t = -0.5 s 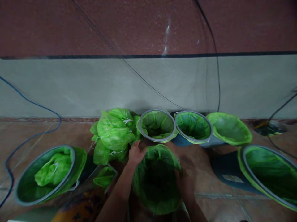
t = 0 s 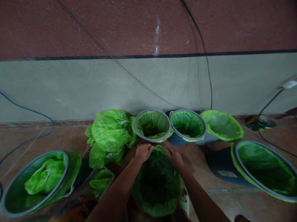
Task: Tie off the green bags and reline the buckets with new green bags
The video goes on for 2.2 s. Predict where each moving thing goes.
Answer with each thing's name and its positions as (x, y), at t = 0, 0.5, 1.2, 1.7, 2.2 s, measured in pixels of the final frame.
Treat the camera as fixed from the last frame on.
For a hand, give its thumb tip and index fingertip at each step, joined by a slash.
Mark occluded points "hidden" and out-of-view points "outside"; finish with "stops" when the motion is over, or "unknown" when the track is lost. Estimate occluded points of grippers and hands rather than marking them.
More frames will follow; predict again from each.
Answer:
grey plastic bucket rim ring: (153, 126) (153, 126) (152, 124) (165, 170) (157, 180)
left hand: (153, 146)/(151, 150) (146, 155)/(146, 151) (130, 143)/(129, 142) (141, 158)/(141, 154) (135, 168)/(135, 167)
right hand: (167, 150)/(165, 151) (166, 153)/(168, 150) (165, 132)/(166, 139) (188, 181)/(191, 195) (179, 194)/(179, 206)

